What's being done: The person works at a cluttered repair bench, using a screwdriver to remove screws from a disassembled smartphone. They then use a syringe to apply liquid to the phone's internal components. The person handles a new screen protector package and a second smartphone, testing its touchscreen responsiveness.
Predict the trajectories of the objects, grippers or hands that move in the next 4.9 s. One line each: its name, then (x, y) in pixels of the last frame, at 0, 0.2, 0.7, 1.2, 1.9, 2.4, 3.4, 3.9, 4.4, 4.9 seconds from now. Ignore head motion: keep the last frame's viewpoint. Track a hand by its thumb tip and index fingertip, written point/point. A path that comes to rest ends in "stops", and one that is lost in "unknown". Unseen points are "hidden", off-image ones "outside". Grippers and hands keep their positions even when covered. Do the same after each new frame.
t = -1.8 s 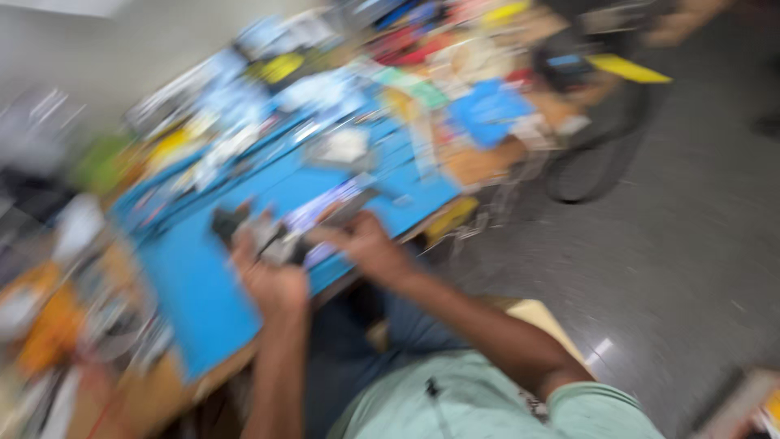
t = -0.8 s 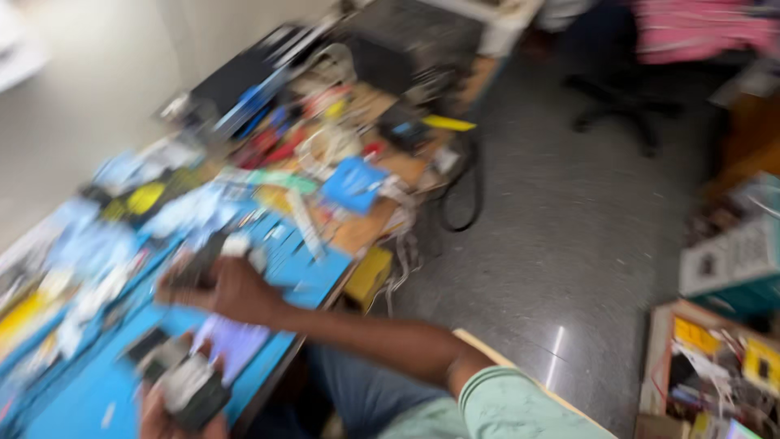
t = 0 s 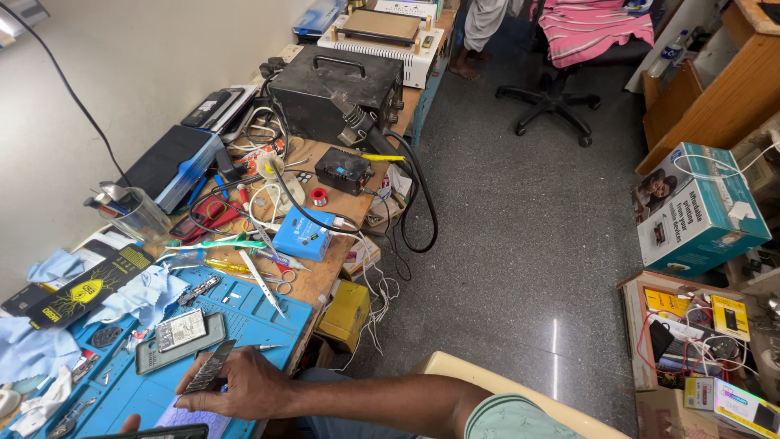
black keypad phone front housing: (158, 433) (147, 438) outside outside (193, 430) (192, 430) (207, 433) (212, 434) (209, 433) (188, 423)
black phone inner back frame: (158, 433) (147, 438) outside outside (192, 432) (190, 432) (206, 434) (211, 435) (208, 434) (196, 415)
flat metal pry tool: (208, 367) (191, 369) (179, 389) (189, 401) outside outside outside outside (46, 433) (137, 429)
left hand: (126, 418)/(134, 399) (122, 416)/(135, 394) (126, 424)/(141, 405) outside (171, 424)/(161, 414) (177, 420)/(164, 412) outside/(158, 391) outside/(170, 389) outside/(167, 386) outside/(125, 408)
right hand: (182, 407)/(191, 397) (173, 394)/(181, 385) (159, 423)/(161, 412) (172, 432)/(168, 426) (175, 418)/(165, 409) (176, 412)/(168, 404) (185, 419)/(142, 429) (185, 416)/(154, 425) (172, 375)/(154, 368) (242, 419)/(222, 383)

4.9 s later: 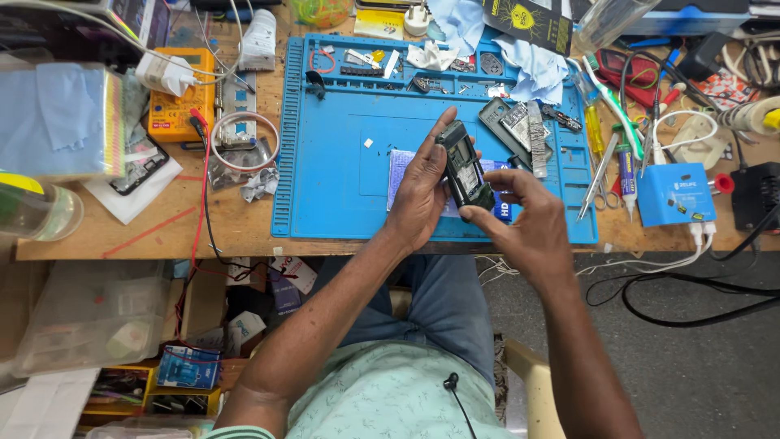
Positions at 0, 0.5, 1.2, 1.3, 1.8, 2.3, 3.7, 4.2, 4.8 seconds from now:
black keypad phone front housing: (461, 168) (443, 165) (437, 172) (436, 174) (433, 177) (440, 178) (453, 196) stops
black phone inner back frame: (468, 171) (558, 162) (570, 151) stops
phone circuit board: hidden (443, 165) (437, 172) (436, 174) (433, 177) (440, 178) (453, 196) stops
black and silver precision screwdriver: (543, 199) (543, 199) (531, 190) (529, 189) (588, 185) (596, 174) (563, 104) (532, 132) (523, 126)
left hand: (434, 147)/(451, 113) (411, 138)/(438, 108) (406, 135)/(441, 112) (403, 135)/(441, 113) (396, 138)/(438, 122) (406, 138)/(448, 119) (436, 150)/(478, 147) (432, 149)/(474, 161) (436, 153)/(472, 169)
right hand: (472, 208)/(492, 177) (527, 177)/(556, 146) (528, 207)/(535, 182) (532, 210)/(538, 182) (577, 206)/(594, 167) (578, 179)/(609, 161) (535, 112)/(552, 93) (481, 144)/(501, 127) (464, 148)/(482, 120)

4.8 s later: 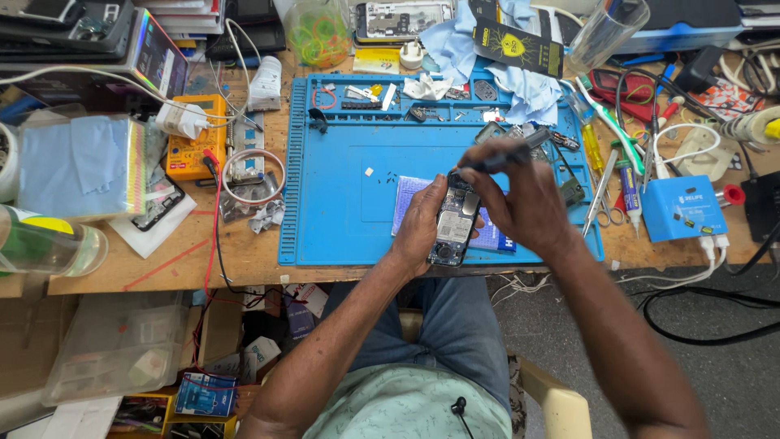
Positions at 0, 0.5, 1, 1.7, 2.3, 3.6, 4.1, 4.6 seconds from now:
black keypad phone front housing: (456, 219) (455, 218) (452, 216) (453, 214) (458, 218) (453, 215) (455, 211) (449, 204)
phone circuit board: (456, 219) (451, 217) (451, 216) (452, 214) (456, 217) (452, 214) (456, 209) (498, 190)
black and silver precision screwdriver: (506, 155) (422, 117) (530, 165) (505, 191) (515, 122) (531, 163) (521, 158) (567, 153)
left hand: (436, 177)/(472, 191) (430, 174)/(470, 174) (429, 173)/(473, 179) (433, 173)/(471, 191) (440, 177)/(478, 186) (431, 168)/(479, 164) (434, 168)/(475, 161) (425, 160)/(467, 151)
right hand: (459, 173)/(474, 147) (425, 146)/(419, 121) (501, 172)/(521, 157) (470, 186)/(492, 177) (496, 131)/(504, 116) (530, 158)/(534, 149) (485, 178)/(501, 165) (527, 162)/(547, 155)

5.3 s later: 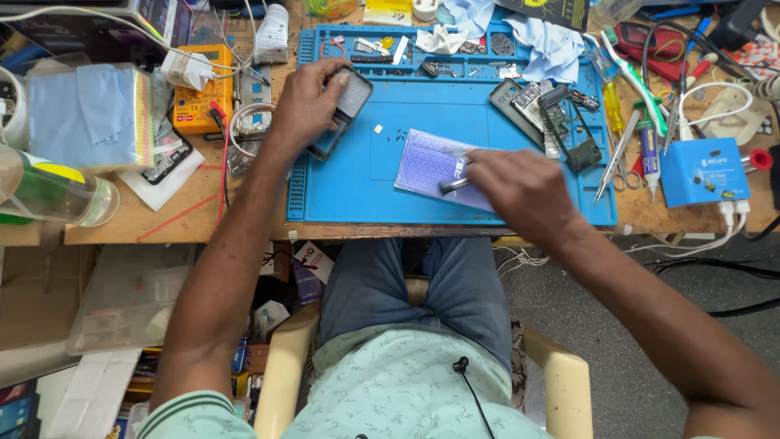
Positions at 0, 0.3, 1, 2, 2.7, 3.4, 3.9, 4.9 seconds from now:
phone circuit board: (482, 166) (471, 172) (460, 172) (486, 178) (463, 185) stops
black and silver precision screwdriver: (461, 184) (489, 176) (545, 160) hidden (555, 167) stops
green and white toothbrush: (636, 83) (636, 83) (636, 83) (636, 83) (619, 52) (552, 134) (504, 194) (532, 206)
left hand: (343, 80)/(348, 74) (352, 103)/(350, 77) (438, 196)/(438, 150) (434, 188)/(439, 183) (444, 195)/(468, 171) (444, 198)/(452, 173) (463, 203)/(467, 161) (462, 201)/(462, 163)
right hand: (475, 173)/(472, 170) (497, 181)/(490, 165) (550, 173)/(557, 150) (529, 148)/(529, 131) (628, 67)/(623, 55) (559, 229)/(558, 201) (530, 236)/(510, 196) (553, 248)/(542, 211)

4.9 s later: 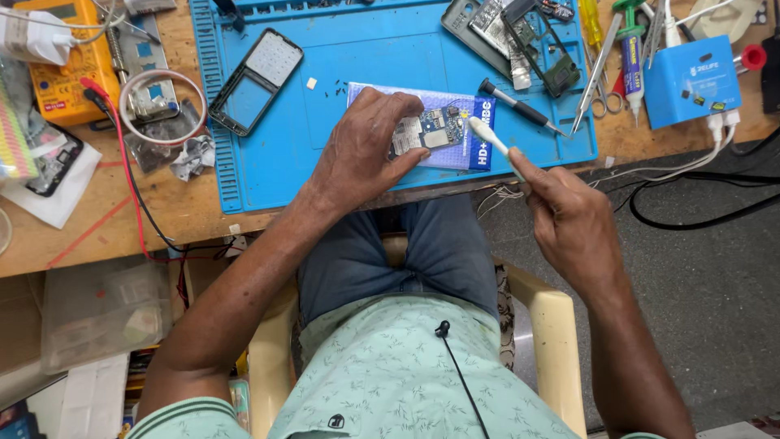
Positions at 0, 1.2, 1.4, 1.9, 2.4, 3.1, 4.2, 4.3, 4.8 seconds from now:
phone circuit board: (420, 132) (415, 111) (422, 112) (420, 115) (419, 124) (418, 124) (435, 115) (419, 120) (416, 111)
green and white toothbrush: (502, 151) (534, 181) (529, 180) (524, 163) (510, 113) (458, 118) (526, 152) (484, 146) (496, 49)
left hand: (425, 155)/(419, 111) (424, 172)/(438, 172) (435, 170)/(443, 160) (419, 147)/(419, 86) (418, 146)/(417, 91) (420, 148)/(416, 67) (423, 145)/(425, 92) (425, 143)/(423, 86) (416, 136)/(410, 84)
right hand: (529, 192)/(515, 154) (537, 211)/(542, 177) (533, 210)/(539, 176) (530, 193)/(532, 156) (522, 151)/(503, 124) (490, 155)/(469, 124) (529, 195)/(516, 163) (514, 182)/(501, 150) (526, 82)/(516, 36)

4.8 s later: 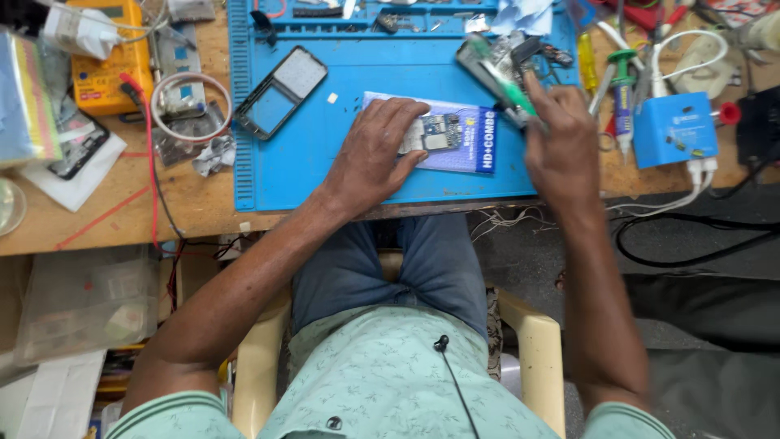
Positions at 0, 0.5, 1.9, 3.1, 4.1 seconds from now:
phone circuit board: (427, 133) (398, 134) (398, 134) (414, 135) (532, 38)
green and white toothbrush: (506, 83) (493, 68) stops
purple HD+COMBO screen protector package: (430, 133) (430, 133) (430, 133) (415, 139) (525, 29)
smartphone in black-edged case: hidden outside (519, 163) (365, 22) (383, 36)
left hand: (425, 155)/(424, 107) (448, 202)/(466, 159) (449, 64)/(557, 58) outside outside
right hand: (529, 115)/(523, 74) (678, 356)/(653, 284) (537, 238)/(542, 223) (439, 178)/(437, 91) (508, 90)/(533, 27)

